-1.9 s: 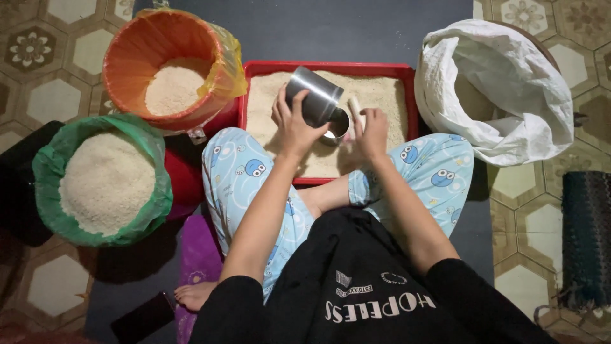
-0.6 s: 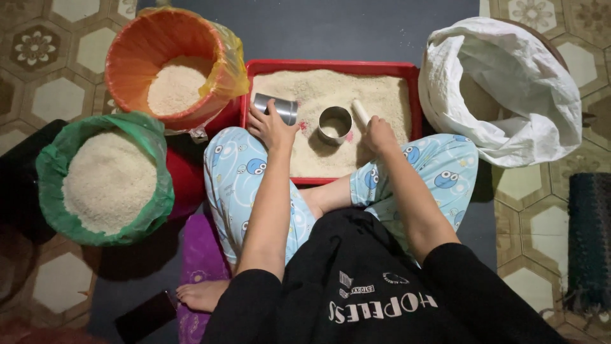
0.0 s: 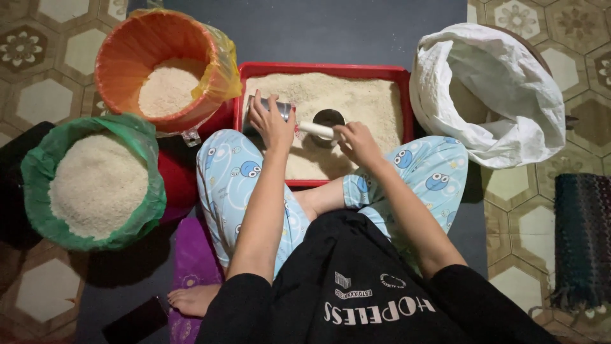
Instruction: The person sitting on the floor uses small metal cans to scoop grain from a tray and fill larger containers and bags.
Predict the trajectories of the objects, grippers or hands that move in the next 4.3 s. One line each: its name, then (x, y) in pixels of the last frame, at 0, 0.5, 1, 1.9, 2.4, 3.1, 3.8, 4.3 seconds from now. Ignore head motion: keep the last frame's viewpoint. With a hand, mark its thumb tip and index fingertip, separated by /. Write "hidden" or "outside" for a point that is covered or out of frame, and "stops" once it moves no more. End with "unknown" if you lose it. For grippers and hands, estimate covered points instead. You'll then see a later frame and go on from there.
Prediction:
small shiny metal can: (327, 128) (327, 128) (327, 125) (173, 32) (250, 63) (317, 159) (326, 128) (353, 110)
white leveling stick: (320, 131) (340, 110) (364, 115) (363, 114) (364, 115) (368, 123) stops
left hand: (293, 111)/(278, 98) (300, 113)/(289, 101) (334, 141)/(330, 138) (139, 46)/(148, 28) (228, 54)/(219, 48) (313, 166)/(318, 164) (293, 129)/(263, 100) (305, 124)/(273, 99)
right hand: (341, 141)/(333, 126) (351, 126)/(349, 112) (352, 137)/(360, 119) (352, 136)/(359, 118) (350, 137)/(358, 120) (326, 169)/(325, 154) (332, 141)/(331, 141) (346, 123)/(351, 123)

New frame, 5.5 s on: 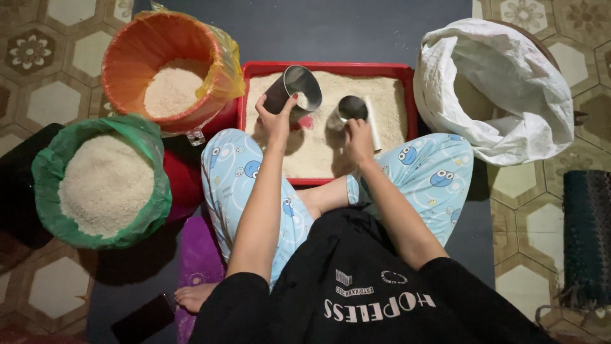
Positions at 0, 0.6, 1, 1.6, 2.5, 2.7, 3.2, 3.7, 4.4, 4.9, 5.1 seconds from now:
large gray metal can: (292, 94) (311, 94) (312, 88) (280, 104) (268, 115) stops
small shiny metal can: (349, 113) (330, 125) (330, 125) (330, 125) (332, 124) (328, 124) (317, 105) (196, 41) (259, 53) (315, 123) (315, 132)
white leveling stick: (373, 124) (367, 111) (367, 116) (362, 104) (361, 112) (354, 120) (353, 122) (351, 121) (353, 120) (342, 133) (342, 133)
left hand: (298, 95)/(266, 94) (325, 120)/(304, 83) (325, 118)/(309, 82) (303, 120)/(277, 94) (338, 133)/(335, 117) (336, 146)/(338, 133) (320, 110)/(318, 105) (163, 40)/(174, 30) (234, 48)/(228, 46) (330, 137)/(327, 132) (328, 146)/(325, 143)
right hand: (345, 131)/(345, 128) (360, 119)/(367, 112) (368, 138)/(374, 131) (366, 120)/(372, 121) (360, 129)/(369, 126) (357, 134)/(367, 122) (354, 136)/(363, 123) (354, 135)/(358, 123) (353, 137)/(358, 126) (459, 104)/(428, 122) (474, 107)/(441, 115)

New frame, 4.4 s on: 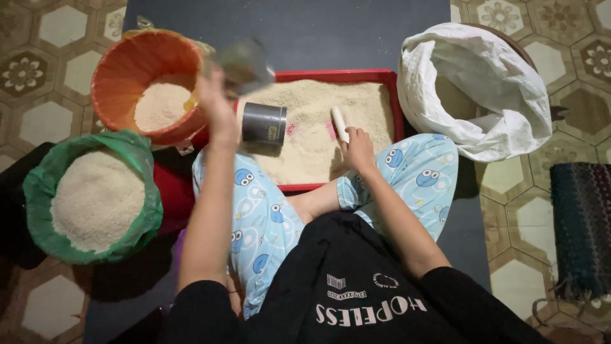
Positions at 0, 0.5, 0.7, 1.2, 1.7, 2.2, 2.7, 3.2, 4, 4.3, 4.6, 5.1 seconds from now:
small shiny metal can: (241, 69) (303, 132) (304, 140) (294, 157) stops
white leveling stick: (341, 127) (339, 145) stops
red bucket with yellow-orange liner: (158, 88) (158, 88) (158, 88) (139, 88) (134, 90) (132, 91) (133, 96) (131, 98) (160, 99) (185, 102) (196, 72) (446, 26)
brown bucket lined with white sack: (475, 91) (475, 91) (474, 95) (469, 90) (458, 75) (462, 68) (431, 37) (375, 25) (356, 17) stops
left hand: (215, 66)/(211, 63) (319, 144)/(316, 139) (318, 153)/(315, 150) (223, 95)/(215, 86) (205, 107)/(182, 90) (198, 108)/(184, 96) (198, 108)/(184, 103) (195, 106)/(183, 103) (165, 126)/(146, 138) (181, 133)/(169, 138) (181, 120)/(151, 112) (383, 50)/(388, 43)
right hand: (343, 143)/(347, 132) (442, 105)/(416, 124) (458, 107)/(428, 116) (437, 110)/(431, 118) (434, 100)/(428, 112) (439, 94)/(433, 105) (417, 72)/(416, 77) (371, 57)/(375, 75) (199, 81)/(201, 74) (233, 100)/(237, 98) (254, 71)/(263, 69) (507, 49)/(514, 43)

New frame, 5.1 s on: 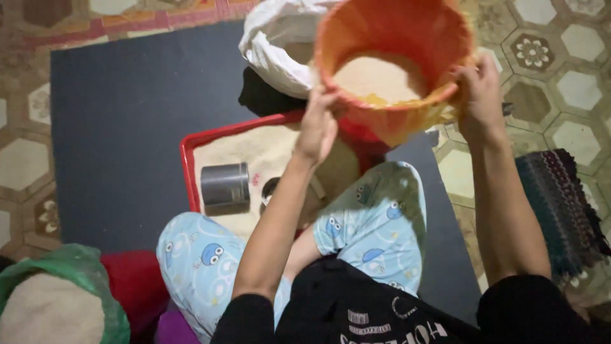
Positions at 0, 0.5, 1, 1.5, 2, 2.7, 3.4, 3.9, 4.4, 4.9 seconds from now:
large gray metal can: (224, 184) (224, 184) (224, 184) (224, 184) (224, 184) (224, 184) (227, 167) (234, 161) (244, 170) (239, 169)
small shiny metal can: (271, 193) (271, 193) (271, 193) (271, 193) (271, 193) (271, 193) (283, 197) (310, 148) (293, 160) (284, 172)
white leveling stick: (316, 186) (316, 186) (316, 186) (316, 186) (316, 186) (312, 157) (280, 256) stops
red bucket with yellow-orange liner: (394, 57) (435, 100) (435, 121) (457, 118) (460, 109) (443, 91) stops
brown bucket lined with white sack: (291, 46) (291, 46) (329, 46) (263, 38) (136, 108) (108, 122) (113, 135) stops
left hand: (334, 96)/(339, 85) (406, 126)/(395, 115) (316, 83)/(314, 85) (273, 77)/(274, 79) (176, 136)/(177, 136) (183, 157)/(161, 149) (266, 154)/(224, 140) (269, 156)/(232, 137) (275, 160)/(231, 140) (268, 159)/(221, 135)
right hand: (459, 73)/(465, 65) (476, 124)/(482, 120) (479, 143)/(484, 141) (500, 147)/(502, 137) (503, 136)/(504, 129) (315, 164)/(311, 145) (299, 205)/(299, 198) (311, 152)/(312, 151) (309, 149)/(306, 144) (291, 185)/(289, 180)

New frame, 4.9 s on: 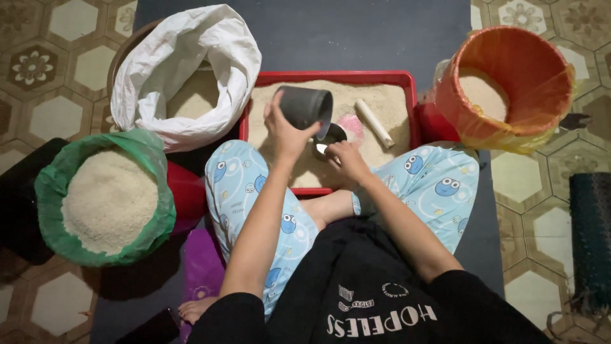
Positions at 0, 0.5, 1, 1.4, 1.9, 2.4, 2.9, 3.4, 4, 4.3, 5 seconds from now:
large gray metal can: (305, 110) (325, 107) (294, 103) (285, 112) (287, 115) (289, 116) (291, 116) (290, 117) (291, 118) (292, 113) (288, 122)
small shiny metal can: (331, 140) (330, 142) (330, 142) (330, 142) (330, 142) (330, 142) (334, 142) (416, 91) (522, 72) (438, 93) (365, 139)
white leveling stick: (374, 123) (370, 118) (371, 120) (355, 117) (337, 142) (361, 131) (372, 133) stops
left hand: (319, 125)/(282, 93) (327, 143)/(335, 104) (311, 127)/(291, 92) (308, 122)/(283, 102) (301, 113)/(284, 104) (302, 114)/(285, 106) (302, 116)/(286, 108) (302, 118)/(287, 109) (304, 121)/(287, 109) (313, 126)/(288, 105) (311, 139)/(290, 112)
right hand: (329, 162)/(329, 156) (371, 134)/(380, 124) (370, 140)/(376, 134) (365, 137)/(370, 126) (353, 156)/(355, 142) (360, 144)/(366, 131) (339, 165)/(334, 154) (417, 110)/(413, 109) (523, 101)/(512, 97) (432, 110)/(443, 107) (362, 151)/(369, 155)

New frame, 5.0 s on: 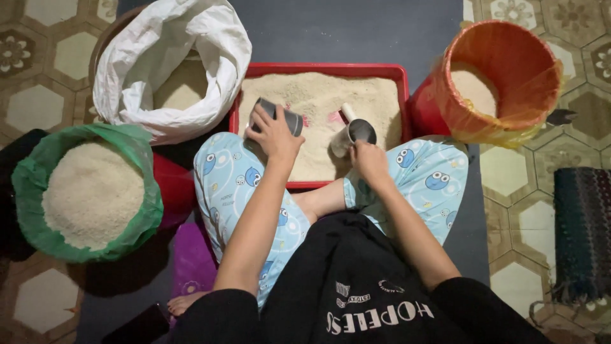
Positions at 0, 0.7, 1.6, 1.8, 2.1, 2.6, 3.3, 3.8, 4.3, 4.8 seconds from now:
large gray metal can: (277, 119) (289, 125) (316, 98) (314, 94) (299, 86) (268, 106) (269, 109) (271, 112) stops
small shiny metal can: (354, 138) (338, 130) (324, 132) (324, 132) (324, 132) (324, 132) (324, 132) (326, 134) (355, 124) (522, 82)
white leveling stick: (349, 115) (349, 115) (351, 125) (350, 125) (349, 113) (312, 141) (351, 121) (351, 137) stops
left hand: (300, 136)/(280, 109) (302, 118)/(270, 112) (323, 128)/(317, 95) (320, 127)/(321, 98) (314, 120)/(301, 90) (290, 116)/(259, 96) (291, 117)/(262, 100) (293, 122)/(268, 105) (294, 125)/(271, 107) (299, 123)/(272, 106)
right hand: (352, 149)/(359, 153) (347, 135)/(344, 141) (353, 142)/(364, 135) (354, 140)/(362, 135) (355, 131)/(363, 122) (331, 151)/(330, 136) (354, 135)/(362, 126) (329, 156)/(325, 145) (364, 128)/(362, 126) (524, 110)/(516, 93)

